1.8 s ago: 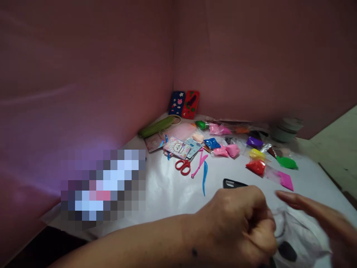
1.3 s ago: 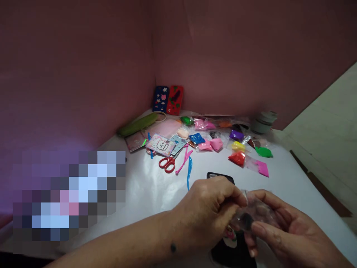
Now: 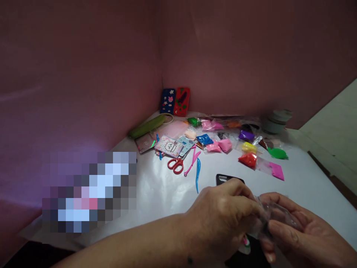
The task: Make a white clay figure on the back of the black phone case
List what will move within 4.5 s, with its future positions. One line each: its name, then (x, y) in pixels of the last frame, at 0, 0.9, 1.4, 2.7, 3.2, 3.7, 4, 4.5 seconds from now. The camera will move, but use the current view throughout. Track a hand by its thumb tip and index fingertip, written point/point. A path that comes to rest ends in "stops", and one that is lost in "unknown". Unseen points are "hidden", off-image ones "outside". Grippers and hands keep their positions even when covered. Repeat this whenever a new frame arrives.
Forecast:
clear plastic bag of black clay: (271, 217) (268, 219) (289, 209) (285, 185) stops
small piece of black clay: hidden hidden (270, 222) (253, 201) (254, 201) (254, 203) (254, 204) (255, 207)
left hand: (258, 221)/(269, 226) (254, 214)/(268, 220) (271, 218)/(271, 223) (258, 204)/(259, 203) (259, 209)/(258, 208) (254, 207)/(255, 209) stops

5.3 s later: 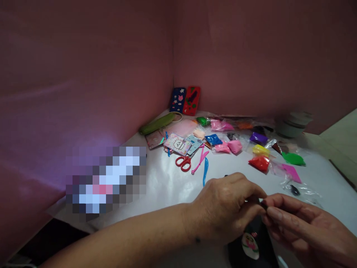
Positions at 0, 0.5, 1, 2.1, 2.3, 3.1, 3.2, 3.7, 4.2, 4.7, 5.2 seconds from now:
left hand: (260, 206)/(265, 203) (255, 199)/(263, 204) (255, 200)/(264, 206) (254, 200)/(262, 205) (255, 202)/(263, 206) (253, 202)/(261, 207) (252, 203)/(261, 208) (253, 203)/(260, 209) (253, 202)/(262, 207) (254, 205)/(262, 209) (255, 205)/(264, 209)
right hand: (262, 209)/(260, 207) (264, 201)/(264, 209) (261, 204)/(266, 211) (261, 201)/(268, 214) (260, 202)/(269, 215) (261, 203)/(266, 212) (261, 205)/(266, 212) (259, 209)/(267, 213) (261, 201)/(266, 213) stops

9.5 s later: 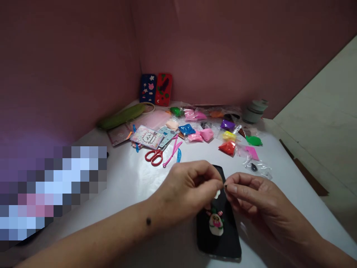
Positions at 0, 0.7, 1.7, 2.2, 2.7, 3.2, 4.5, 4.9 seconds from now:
small piece of black clay: (225, 187) (243, 175) (223, 178) (222, 179) (221, 179) (221, 178) hidden hidden
left hand: (218, 184)/(219, 192) (218, 166)/(213, 180) (223, 181)/(225, 182) (223, 184)/(225, 178) (216, 180)/(219, 186) (216, 180)/(218, 183) (213, 182)/(217, 178) (214, 182)/(218, 177)
right hand: (224, 185)/(228, 194) (242, 171)/(244, 180) (227, 172)/(222, 192) (220, 176)/(224, 194) (219, 178)/(224, 194) (221, 174)/(223, 192) (224, 171)/(227, 181) (229, 166)/(237, 191)

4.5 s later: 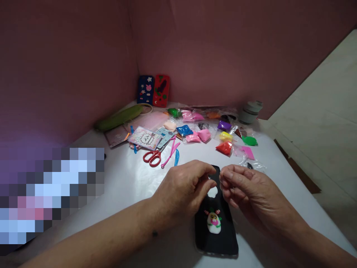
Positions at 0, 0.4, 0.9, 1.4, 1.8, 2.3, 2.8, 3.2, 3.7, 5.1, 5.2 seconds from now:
left hand: (211, 181)/(215, 177) (211, 181)/(215, 176) (211, 182)/(215, 177) (212, 183)/(217, 179) (215, 185)/(216, 181) stops
right hand: (221, 170)/(224, 180) (226, 165)/(233, 189) (223, 170)/(230, 187) (220, 168)/(226, 189) (217, 172)/(226, 195) (215, 172)/(221, 193) (215, 173)/(221, 192) (219, 175)/(216, 177) (216, 177)/(217, 183) (216, 180)/(216, 191) (216, 180)/(217, 191)

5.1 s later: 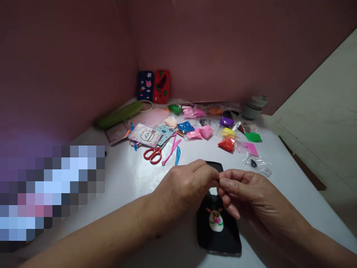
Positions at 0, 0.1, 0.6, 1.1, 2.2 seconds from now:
small piece of black clay: (219, 180) (219, 179) (219, 178) (217, 181) (214, 195)
left hand: (214, 180)/(217, 183) (213, 178)/(218, 180) (218, 178)/(215, 183) (217, 177)/(215, 185) (217, 193)/(213, 196)
right hand: (219, 178)/(219, 189) (218, 178)/(220, 188) (218, 177)/(218, 182) (217, 182)/(217, 186) (211, 195)/(216, 204)

